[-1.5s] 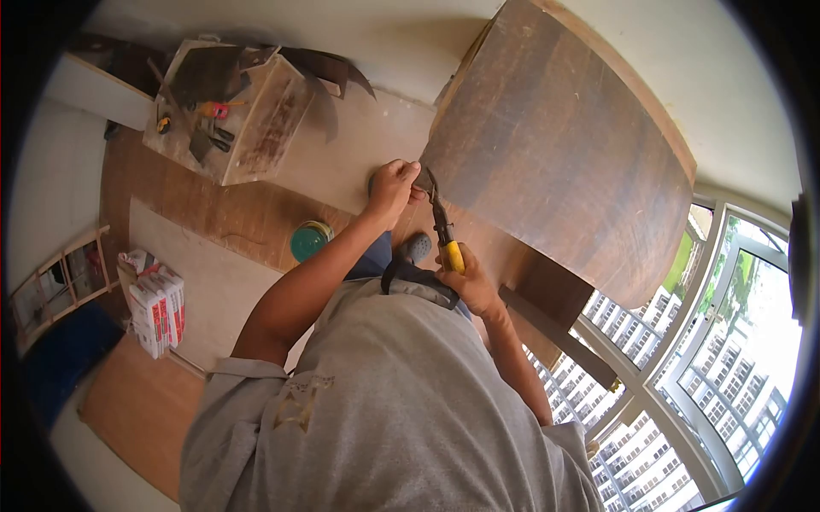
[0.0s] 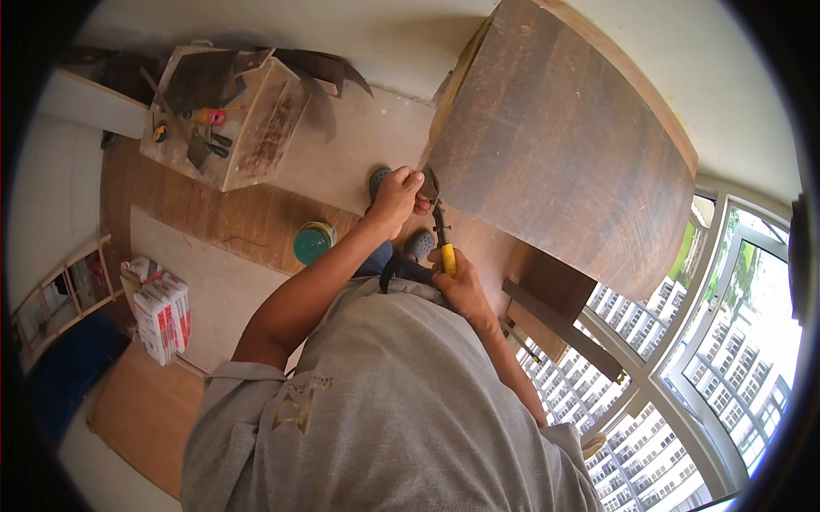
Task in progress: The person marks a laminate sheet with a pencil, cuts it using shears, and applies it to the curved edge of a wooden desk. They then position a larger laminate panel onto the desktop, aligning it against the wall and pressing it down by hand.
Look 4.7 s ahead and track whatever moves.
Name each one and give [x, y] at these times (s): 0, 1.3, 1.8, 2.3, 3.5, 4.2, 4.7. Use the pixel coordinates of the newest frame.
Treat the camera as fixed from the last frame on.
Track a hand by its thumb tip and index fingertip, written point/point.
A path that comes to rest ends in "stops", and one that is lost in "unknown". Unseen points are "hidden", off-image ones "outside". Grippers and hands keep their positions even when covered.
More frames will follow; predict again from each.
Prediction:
left hand: [420, 169]/[421, 183] [425, 178]/[428, 189] [425, 185]/[429, 195] [424, 184]/[428, 193] [424, 186]/[431, 195] [425, 189]/[429, 200] [422, 181]/[422, 195]
right hand: [436, 271]/[434, 252] [443, 281]/[433, 256] [445, 262]/[433, 260] [432, 255]/[435, 257] [433, 252]/[438, 256] [437, 248]/[452, 254] [441, 248]/[454, 252]

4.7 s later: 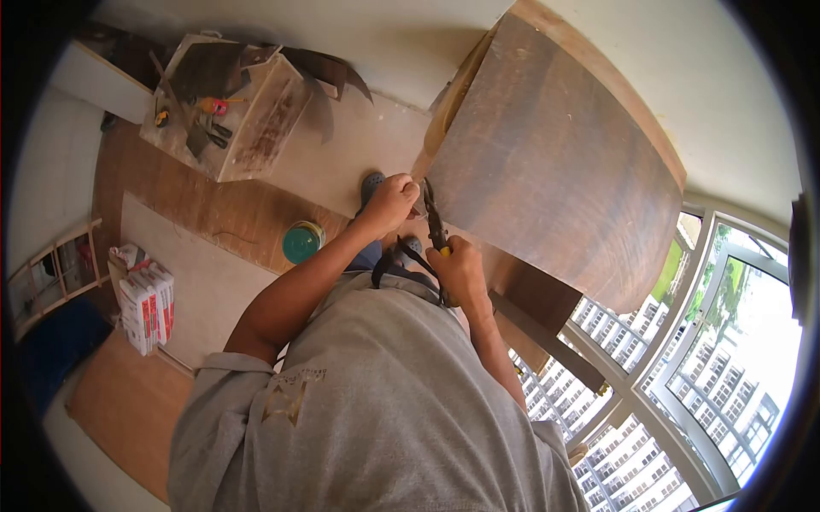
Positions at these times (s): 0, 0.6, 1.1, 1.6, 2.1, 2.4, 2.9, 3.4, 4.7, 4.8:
yellow-handled shears: [436, 228] [458, 238] [529, 224] [479, 302] [368, 254] [246, 163] [201, 167] [220, 172] [210, 159] [210, 159]
large wood-grain laminate panel: [559, 169] [561, 171] [561, 171] [561, 171] [561, 171] [561, 171] [561, 171] [561, 171] [589, 202] [604, 212]
small triangular laminate offcut: hidden [403, 159] [349, 185] [358, 155] [367, 126] stops
left hand: [416, 181]/[415, 195] [405, 155]/[393, 157] [341, 186]/[345, 183] [339, 215]/[340, 202] [368, 195]/[382, 184] [301, 159]/[289, 162] [219, 160]/[220, 169] [227, 169]/[226, 178] [444, 171]/[440, 169] [467, 177]/[463, 172]
right hand: [431, 246]/[443, 251] [456, 258]/[458, 256] [508, 243]/[507, 230] [485, 295]/[482, 280] [414, 263]/[413, 256] [290, 190]/[298, 186] [315, 178]/[321, 176] [381, 217]/[382, 222] [572, 276]/[590, 258] [589, 286]/[608, 271]

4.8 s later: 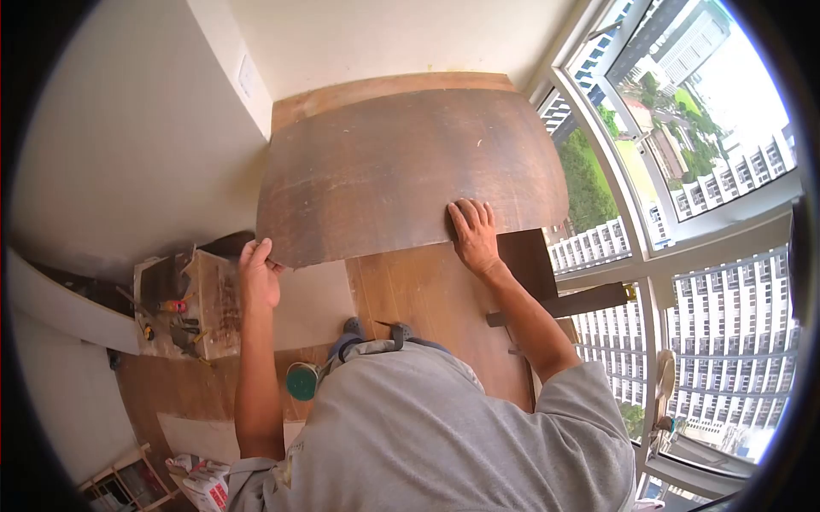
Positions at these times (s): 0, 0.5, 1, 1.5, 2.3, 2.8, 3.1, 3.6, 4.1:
large wood-grain laminate panel: [410, 169] [636, 51] [646, 104] [493, 98] [400, 148] [394, 145] [391, 146] [402, 140] [415, 140]
left hand: [266, 235]/[266, 235] [211, 43]/[287, 21] [409, 221]/[414, 227] [315, 195]/[317, 198] [273, 175]/[273, 179] [271, 170]/[269, 175] [269, 169]/[268, 173] [299, 143]/[283, 128] [322, 125]/[294, 109]
right hand: [460, 225]/[452, 198] [721, 131]/[722, 126] [765, 241]/[752, 223] [613, 184]/[608, 179] [483, 186]/[474, 186] [460, 182]/[455, 184] [453, 189]/[454, 200] [455, 192]/[452, 206] [526, 95]/[529, 96]

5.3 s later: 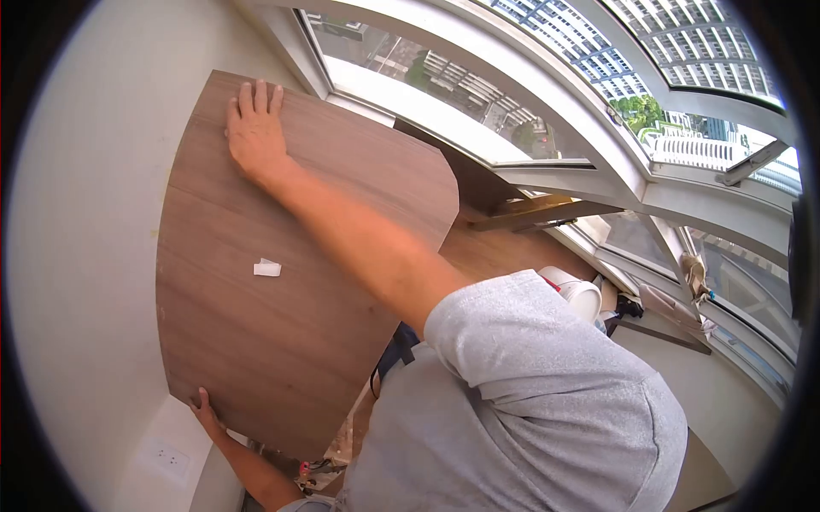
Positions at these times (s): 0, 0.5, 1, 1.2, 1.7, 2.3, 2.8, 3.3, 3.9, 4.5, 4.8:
large wood-grain laminate panel: [282, 262] [281, 262] [284, 273] [284, 280] [269, 303] [260, 386] [273, 394] [272, 396] [266, 396] [260, 358] [251, 377]
left hand: [200, 384]/[190, 392] [201, 383]/[190, 391] [255, 379]/[222, 389] [302, 373]/[252, 377] [303, 376]/[250, 381] [308, 457]/[310, 463] [307, 449]/[310, 446] [315, 446]/[319, 442] [315, 448]/[317, 445] [281, 448]/[266, 461] [224, 406]/[207, 412]
right hand: [232, 124]/[238, 95] [355, 191]/[362, 142] [354, 187]/[363, 138] [384, 182]/[384, 138] [435, 165]/[440, 169] [239, 351]/[214, 333] [224, 356]/[197, 334] [222, 354]/[197, 333] [221, 358]/[196, 336] [221, 363]/[196, 341] [221, 364]/[195, 343]

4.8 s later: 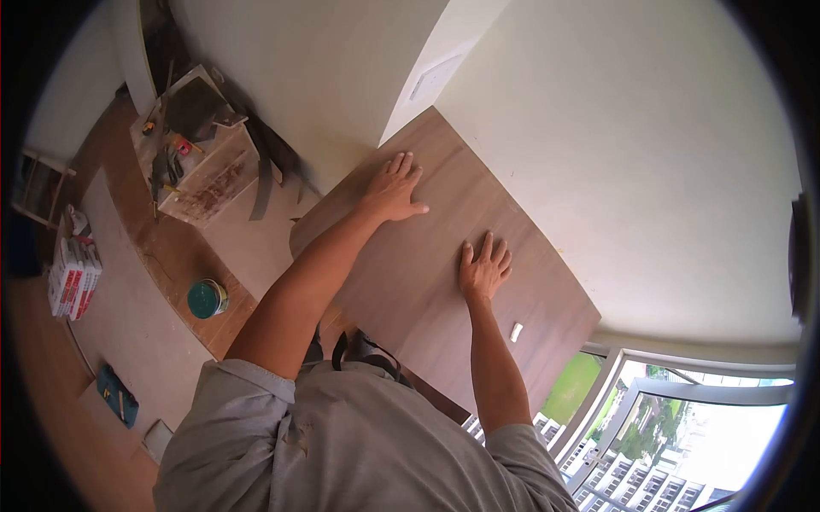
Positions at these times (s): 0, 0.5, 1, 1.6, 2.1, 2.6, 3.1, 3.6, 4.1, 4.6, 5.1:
large wood-grain laminate panel: [442, 262] [442, 257] [443, 254] [471, 277] [487, 292] [491, 295] [448, 274] [438, 259] [421, 255] [375, 231] [349, 222]
left hand: [424, 201]/[417, 162] [438, 153]/[427, 126] [440, 139]/[431, 117] [443, 137]/[437, 117] [435, 132]/[432, 114] [450, 139]/[436, 128] [443, 156]/[425, 128] [442, 147]/[423, 123] [367, 184]/[365, 163] [336, 189]/[332, 187] [305, 214]/[305, 206]
right hand: [468, 243]/[493, 231] [467, 207]/[479, 191] [455, 160]/[464, 148] [502, 213]/[511, 203] [580, 306]/[587, 300] [585, 305]/[593, 306] [582, 303]/[590, 304] [523, 237]/[527, 228] [421, 160]/[438, 143] [390, 156]/[402, 140] [381, 158]/[400, 138]

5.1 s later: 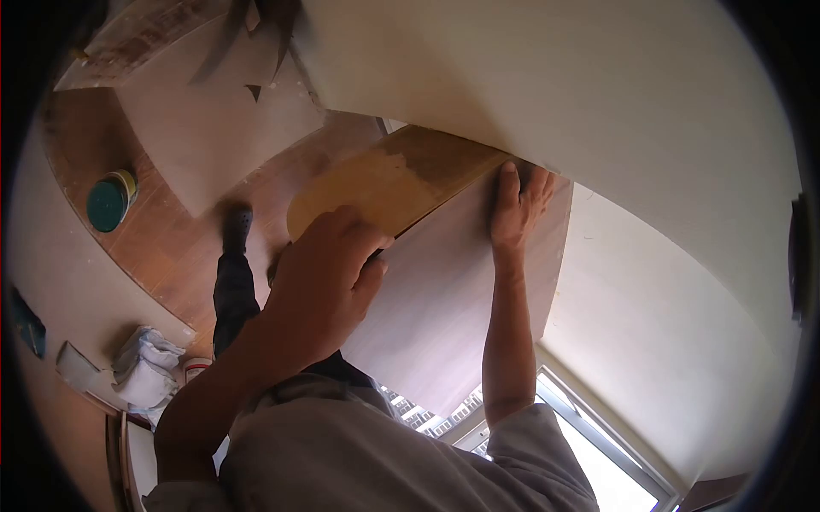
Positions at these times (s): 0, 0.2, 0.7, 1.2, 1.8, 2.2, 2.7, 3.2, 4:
large wood-grain laminate panel: [448, 294] [447, 290] [452, 287] [442, 300] [444, 321] [443, 318] [449, 334] [463, 294] [471, 305]
left hand: [376, 260]/[380, 242] [362, 266]/[362, 247] [353, 274]/[351, 254] [352, 266]/[356, 250] [358, 276]/[360, 261] [354, 287]/[345, 272] [354, 303]/[340, 272] outside unknown
right hand: [506, 161]/[542, 145] [506, 159]/[543, 144] [514, 160]/[542, 140] [502, 158]/[548, 138] [497, 160]/[546, 148] [501, 155]/[549, 145] [499, 155]/[546, 145] [491, 155]/[540, 145] [516, 159]/[534, 148]

